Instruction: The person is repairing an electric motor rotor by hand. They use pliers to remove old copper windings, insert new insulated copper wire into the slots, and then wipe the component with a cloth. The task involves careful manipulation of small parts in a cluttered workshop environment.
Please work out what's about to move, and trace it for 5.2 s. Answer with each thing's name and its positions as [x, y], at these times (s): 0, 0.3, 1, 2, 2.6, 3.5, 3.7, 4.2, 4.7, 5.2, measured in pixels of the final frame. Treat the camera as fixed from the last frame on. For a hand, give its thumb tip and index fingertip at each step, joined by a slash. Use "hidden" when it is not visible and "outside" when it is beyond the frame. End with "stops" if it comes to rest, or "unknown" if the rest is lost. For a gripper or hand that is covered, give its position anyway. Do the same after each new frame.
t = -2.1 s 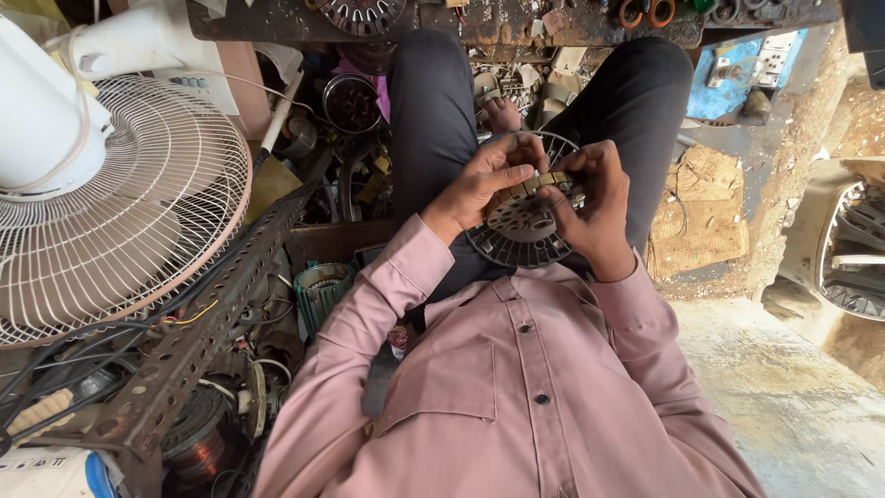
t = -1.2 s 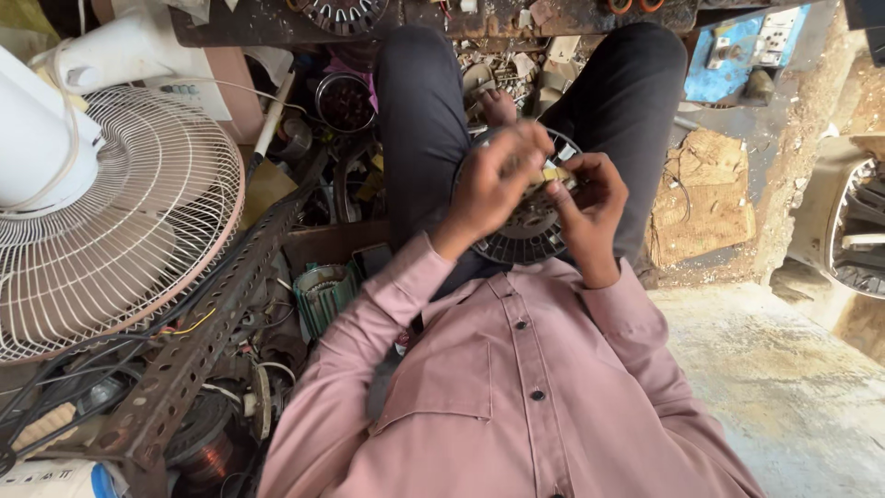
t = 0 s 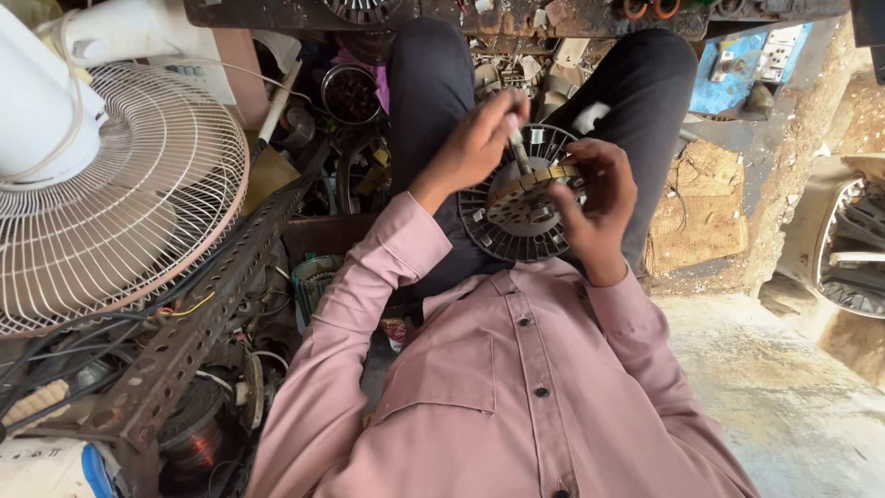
slotted metal motor rotor with shaft: [535, 192] [544, 193] [521, 199] [527, 197] [533, 193] [526, 196] [525, 196] [533, 188] [517, 193] [526, 195]
left hand: [524, 120]/[529, 115] [542, 152]/[553, 147] [515, 175]/[523, 157] [532, 148]/[528, 146] [521, 168]/[535, 165] [527, 170]/[528, 156] [530, 169]/[530, 156] [514, 105]/[515, 101] [512, 163]/[518, 155] [525, 170]/[525, 156]
right hand: [549, 184]/[574, 158] [558, 180]/[572, 166] [528, 189]/[571, 157] [540, 188]/[567, 170] [543, 185]/[572, 161] [527, 189]/[557, 175] [538, 186]/[569, 173] [565, 178]/[575, 161] [535, 184]/[551, 167] [531, 185]/[566, 176]

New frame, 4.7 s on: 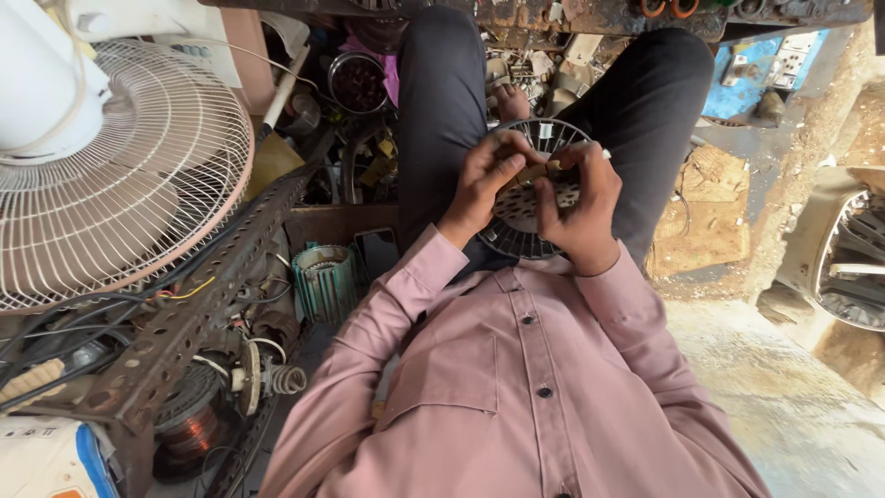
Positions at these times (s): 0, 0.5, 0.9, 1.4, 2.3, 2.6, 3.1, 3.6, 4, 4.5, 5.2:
slotted metal motor rotor with shaft: [526, 190] [534, 192] [532, 186] [547, 189] [689, 300] [694, 323] [543, 229] [494, 212] [501, 213] [523, 216] [520, 208]
dark olive cloth rag: hidden hidden hidden hidden hidden hidden [659, 292] [659, 292] [651, 258] [629, 263] [721, 314]
left hand: [522, 159]/[528, 150] [534, 166]/[534, 152] [533, 135]/[539, 128] [481, 122]/[476, 84] [574, 289]/[581, 257] [687, 322]/[694, 273] [539, 232]/[524, 212] [487, 225]/[460, 201] [503, 236]/[469, 212] [528, 235]/[499, 206] [511, 243]/[483, 196]
right hand: [544, 180]/[562, 164] [540, 182]/[576, 174] [553, 175]/[585, 157] [548, 210]/[632, 147] [773, 329]/[717, 239] [748, 373]/[714, 257] [750, 290]/[733, 226] [645, 269]/[646, 269] [630, 244]/[637, 244] [626, 259]/[629, 262] [779, 324]/[789, 326]

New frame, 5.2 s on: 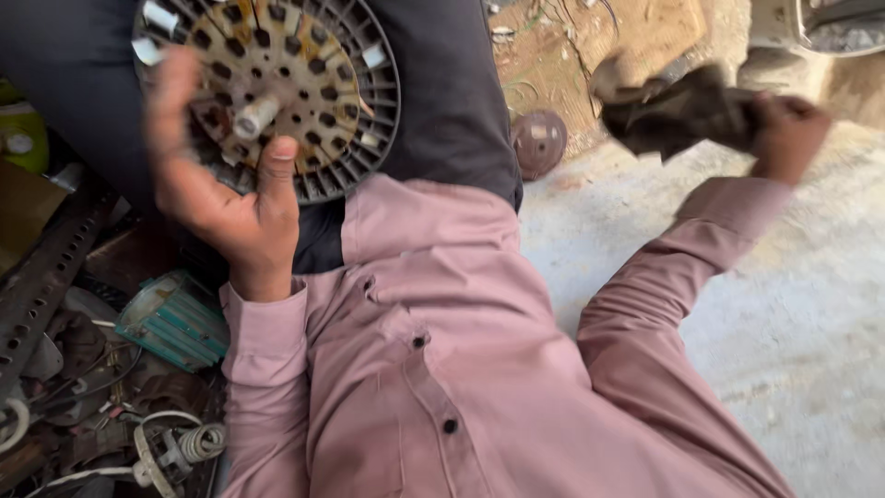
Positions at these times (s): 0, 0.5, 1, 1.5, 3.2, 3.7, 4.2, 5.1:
slotted metal motor rotor with shaft: [274, 94] [274, 94] [274, 94] [274, 94] [281, 80] [274, 68] [284, 62] [296, 49]
dark olive cloth rag: [684, 111] outside [652, 146] [628, 106] outside [172, 64] outside [370, 87]
left hand: [283, 154]/[174, 100] [464, 253]/[428, 172] [636, 48]/[619, 37] outside [254, 94]/outside [244, 58]/outside [270, 81]/outside [296, 77]/outside
right hand: [762, 87]/[776, 84] outside [693, 77]/outside [791, 59]/outside [350, 26]/outside [253, 41]/[197, 0] outside [429, 121]/[409, 98]

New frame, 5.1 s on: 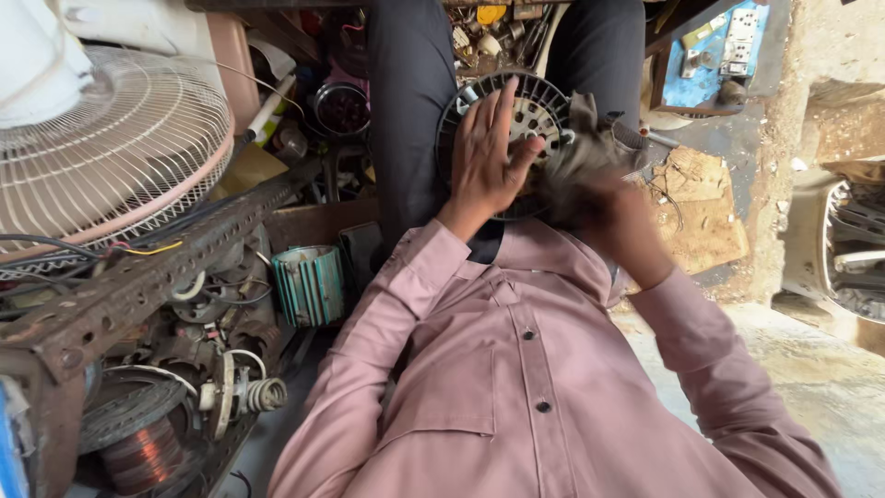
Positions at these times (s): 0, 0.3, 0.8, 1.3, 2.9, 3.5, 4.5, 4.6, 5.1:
slotted metal motor rotor with shaft: [524, 138] [519, 133] [519, 140] [516, 142] [517, 149] [558, 169] [599, 149] [595, 156] [555, 146]
dark olive cloth rag: [592, 159] [575, 106] [545, 94] [599, 134] [591, 148] [549, 248] [584, 246] [593, 245] [646, 144]
left hand: [539, 145]/[507, 78] [532, 139]/[523, 53] [518, 147]/[492, 91] [539, 155]/[507, 75] [438, 102]/[473, 116] [508, 166]/[533, 165] [605, 195]/[599, 177] [602, 186]/[594, 171] [606, 203]/[593, 176]
right hand: [574, 213]/[568, 194] [530, 144]/[524, 112] [530, 128]/[526, 99] [589, 172]/[579, 158] [534, 182]/[563, 151] [586, 139]/[567, 152] [627, 154]/[599, 140] [639, 155]/[611, 144] [626, 157]/[618, 133]

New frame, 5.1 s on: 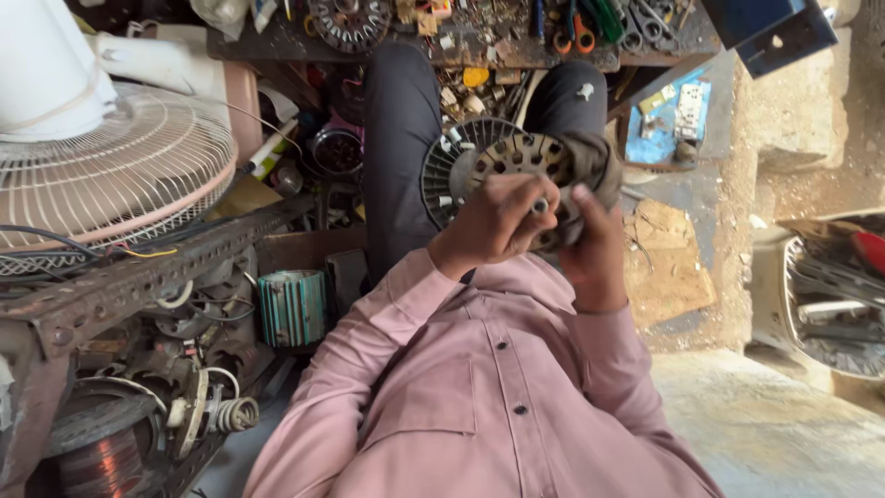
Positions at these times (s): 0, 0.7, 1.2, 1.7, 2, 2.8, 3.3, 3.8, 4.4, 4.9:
slotted metal motor rotor with shaft: [523, 185] [526, 209] [512, 205] [486, 178] [494, 170] [499, 171] [501, 173] [499, 188] stops
dark olive cloth rag: [590, 177] [595, 210] [637, 323] [599, 313] stops
steel rod-shaped striking tool: hidden hidden hidden hidden hidden outside [647, 41] [573, 235] [556, 221] [652, 265]
left hand: [556, 223]/[548, 204] [523, 195]/[523, 198] [472, 160]/[493, 181] [511, 182]/[507, 182] [517, 183]/[507, 152] [522, 192]/[508, 148] [522, 195]/[510, 129] [505, 236]/[518, 141] stops
right hand: [581, 194]/[575, 174] [588, 249]/[587, 181] [644, 308]/[651, 298] [632, 242]/[648, 231] [601, 116]/[610, 105] [596, 1]/outside [660, 61]/[646, 56] [554, 240]/[563, 240] [551, 249]/[561, 253] [591, 254]/[587, 250]

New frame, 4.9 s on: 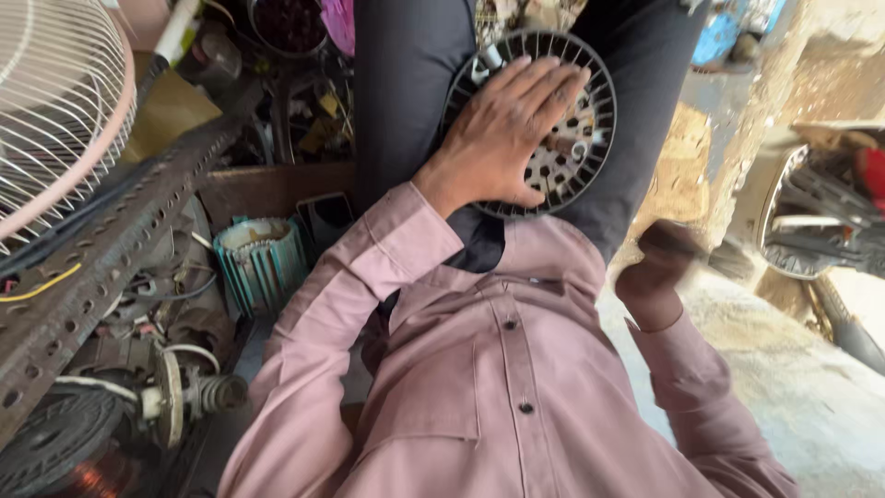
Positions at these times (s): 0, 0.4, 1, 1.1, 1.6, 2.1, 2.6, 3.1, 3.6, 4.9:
slotted metal motor rotor with shaft: [545, 136] [544, 138] [550, 147] [554, 153] [555, 165] [550, 164] [550, 161] [553, 136] [590, 184] [635, 110]
steel rod-shaped striking tool: [712, 255] [607, 182] [587, 186] [637, 260] [601, 239] [564, 229] [623, 112] outside hidden hidden
left hand: [539, 190]/[579, 67] [541, 192]/[577, 68] [543, 232]/[585, 87] [538, 230]/[588, 99] [551, 225]/[582, 108] [551, 222]/[575, 112] [555, 213]/[578, 107] [545, 195]/[580, 66] [550, 279]/[631, 93] [581, 114]/[600, 31]
right hand: [639, 226]/[633, 219] [618, 219]/[618, 220] [594, 227]/[594, 229] [624, 241]/[626, 228] [566, 264]/[590, 271] [573, 270]/[580, 270] [571, 258]/[577, 252] outside outside [587, 188]/[668, 54]

